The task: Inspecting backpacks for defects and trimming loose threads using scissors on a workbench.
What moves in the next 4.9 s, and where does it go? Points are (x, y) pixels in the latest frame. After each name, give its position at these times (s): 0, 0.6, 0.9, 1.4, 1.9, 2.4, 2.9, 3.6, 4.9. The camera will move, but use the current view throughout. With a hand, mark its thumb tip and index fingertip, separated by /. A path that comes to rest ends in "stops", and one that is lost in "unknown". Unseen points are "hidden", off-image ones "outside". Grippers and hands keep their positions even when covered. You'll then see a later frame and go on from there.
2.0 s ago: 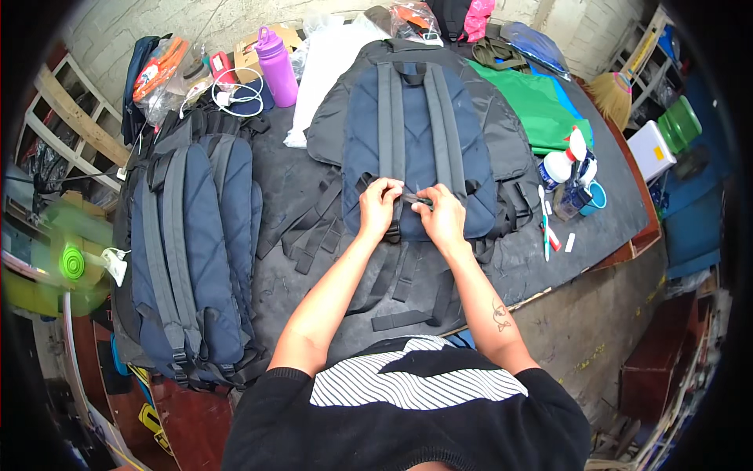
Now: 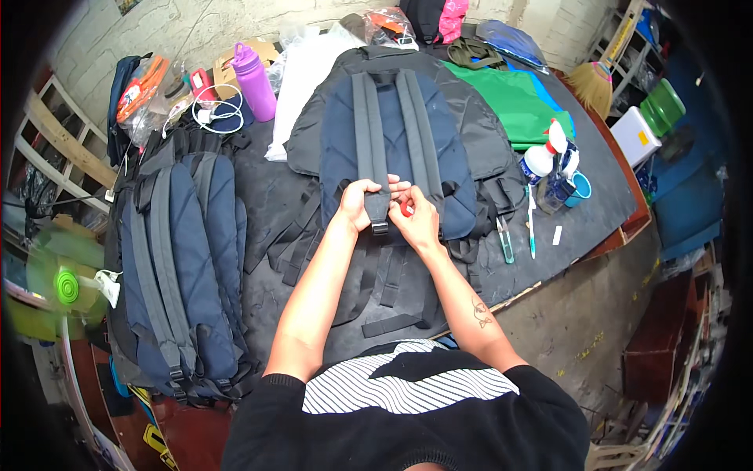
red lighter: (407, 207) (400, 208) (399, 207) (399, 208) (454, 208) (434, 216) (438, 215) (525, 237) (527, 239)
green thread snips: (505, 240) (505, 240) (505, 240) (505, 240) (505, 240) (505, 240) (505, 240) (505, 240) (487, 224)
left hand: (377, 184)/(397, 177) (372, 187)/(391, 182) (371, 187)/(391, 181) (373, 188)/(391, 182) (410, 187)/(397, 176) (414, 186)/(426, 187) (410, 182)/(410, 180) (461, 180)/(457, 174) (459, 202)/(463, 198)
right hand: (393, 205)/(405, 202) (390, 205)/(396, 195) (390, 206)/(396, 194) (389, 206)/(396, 197) (451, 202)/(453, 207) (420, 209)/(430, 209) (425, 204)/(435, 205) (504, 256)/(515, 248) (486, 228)/(492, 223)

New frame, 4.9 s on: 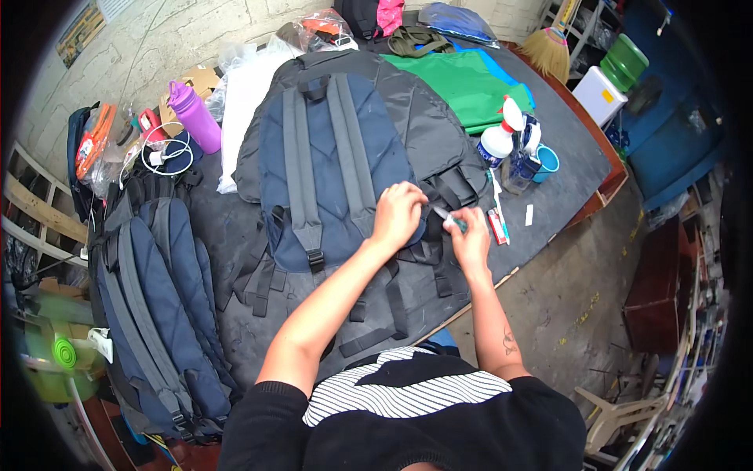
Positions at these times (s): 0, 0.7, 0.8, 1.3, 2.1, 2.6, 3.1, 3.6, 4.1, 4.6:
navy backpack panel with gray straps: (334, 170) (335, 170) (334, 169) (327, 174) (324, 180) (335, 190) (316, 197) (325, 195) stops
green thread snips: (451, 220) (442, 228) (441, 229) (444, 218) (510, 147) (517, 149) (469, 242) (350, 232) (280, 239) (280, 237)
left hand: (417, 202)/(421, 198) (416, 217)/(418, 212) (417, 217)/(417, 213) (411, 226)/(413, 216) (172, 209)/(165, 192) (151, 217)/(151, 205) (297, 303)/(304, 271) (271, 232)/(272, 231) (273, 245)/(267, 230) (276, 246)/(265, 229)
right hand: (451, 224)/(457, 217) (444, 234)/(450, 227) (444, 235)/(450, 226) (444, 224)/(453, 213) (493, 143)/(499, 137) (507, 149)/(507, 149) (463, 255)/(453, 228) (351, 242)/(348, 224) (289, 242)/(292, 228) (289, 238)/(293, 229)

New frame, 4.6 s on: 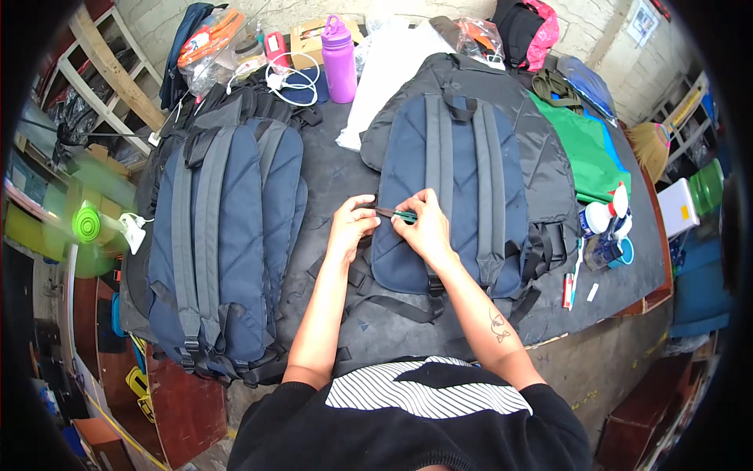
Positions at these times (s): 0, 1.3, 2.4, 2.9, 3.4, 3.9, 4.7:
navy backpack panel with gray straps: (451, 194) (457, 197) (447, 195) (447, 189) (446, 194) (441, 195) (427, 223)
green thread snips: (398, 214) (407, 211) (587, 284) stops
white and teal toothbrush: (576, 274) (576, 274) (449, 195) (400, 192) (403, 197) (539, 200) (571, 265)
left hand: (379, 220)/(373, 198) (370, 203)/(366, 202) (384, 195)/(358, 178) (386, 197)/(366, 178) (386, 196)/(367, 179) (362, 182)/(380, 183) (370, 210)/(340, 191)
right hand: (398, 218)/(405, 212) (405, 215)/(414, 204) (477, 228)/(470, 210) (433, 220)/(423, 202) (430, 222)/(424, 206) (538, 235)/(541, 217) (554, 266)/(567, 259)

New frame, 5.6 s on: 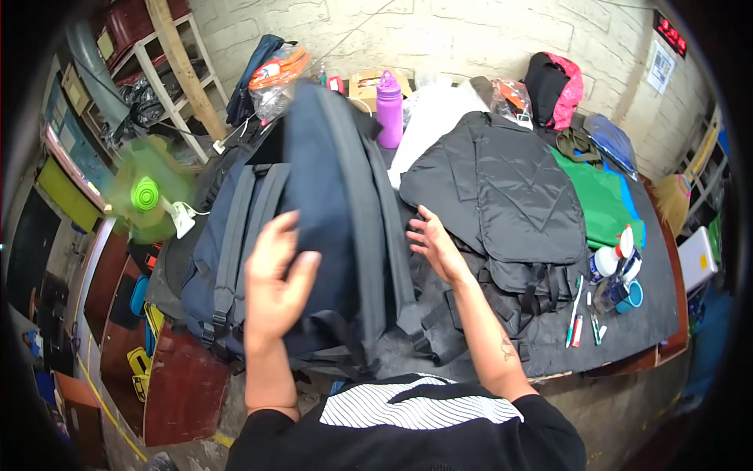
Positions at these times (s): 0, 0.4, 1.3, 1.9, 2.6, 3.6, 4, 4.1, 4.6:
navy backpack panel with gray straps: (335, 224) (471, 247) (477, 239) (296, 229) (261, 219) (266, 214) stops
black quilted backpack panel with pocket: (527, 198) (527, 198) (527, 198) (527, 198) (527, 198) (449, 273) (455, 283) stops
left hand: (323, 258)/(317, 226) (483, 312)/(502, 277) (539, 335)/(570, 279) (215, 247)/(214, 200) (279, 266)/(270, 233) (456, 264)/(461, 236) (484, 317)/(498, 291) (484, 317)/(497, 290) (414, 220)/(418, 203)
right hand: (438, 220)/(423, 209) (524, 217)/(482, 202) (542, 258)/(508, 234) (406, 222)/(383, 212) (370, 216)/(372, 204) (423, 342)/(425, 330) (474, 179)/(487, 171) (480, 162)/(479, 169) (491, 272)/(495, 258)

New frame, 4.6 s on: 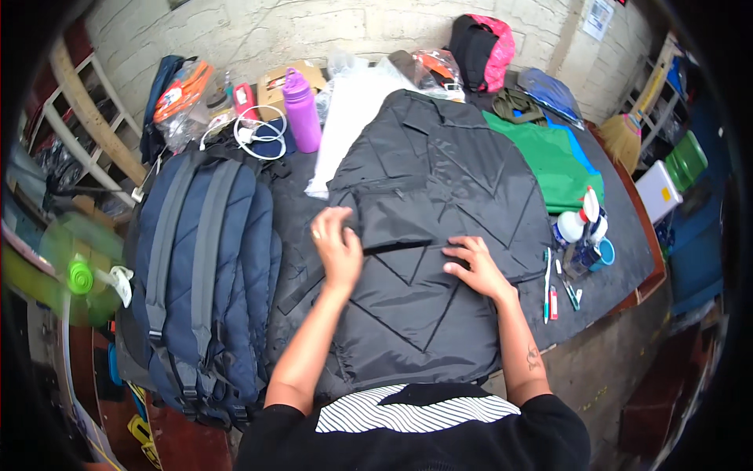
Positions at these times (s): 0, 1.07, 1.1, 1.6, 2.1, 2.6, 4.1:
green thread snips: (571, 294) (569, 290) (570, 286) (478, 213) (394, 174) (400, 188) (471, 187)
black quilted backpack panel with pocket: (412, 288) (408, 271) (407, 269) (410, 270) (407, 276) (407, 281) (414, 278)
left hand: (350, 234)/(349, 214) (354, 185)/(353, 182) (353, 186)/(353, 183) (352, 186)/(355, 183) (371, 172)/(371, 170) (376, 179)/(377, 175) (439, 181)/(438, 178)
right hand: (448, 267)/(449, 250) (568, 294)/(574, 293) (571, 290)/(576, 290) (483, 204)/(477, 201) (401, 184)/(406, 172) (404, 193)/(410, 182) (450, 188)/(463, 177)

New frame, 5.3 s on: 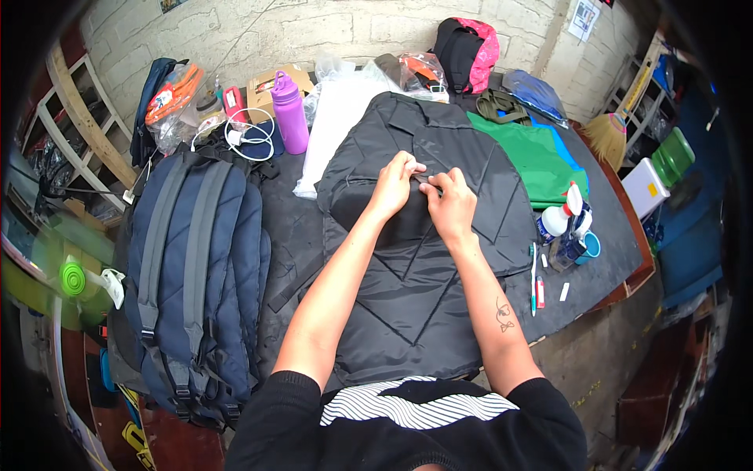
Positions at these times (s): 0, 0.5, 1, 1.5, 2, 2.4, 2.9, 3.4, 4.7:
green thread snips: (428, 184) (472, 183) (468, 180) (478, 174) (490, 167) (477, 163) (412, 188) (413, 191) (480, 193)
left hand: (413, 159)/(413, 169) (322, 123)/(356, 129) (399, 177)/(386, 163) (408, 188)/(400, 191) (370, 132)/(376, 140) (394, 150)/(387, 156) (397, 168)/(393, 172) (392, 180)/(390, 182) (432, 164)/(426, 163)
right hand: (426, 186)/(436, 181) (446, 192)/(453, 178) (445, 183)/(450, 166) (458, 179)/(465, 164) (468, 181)/(475, 163) (463, 170)/(478, 150) (413, 188)/(424, 186) (417, 194)/(427, 193) (468, 187)/(477, 179)

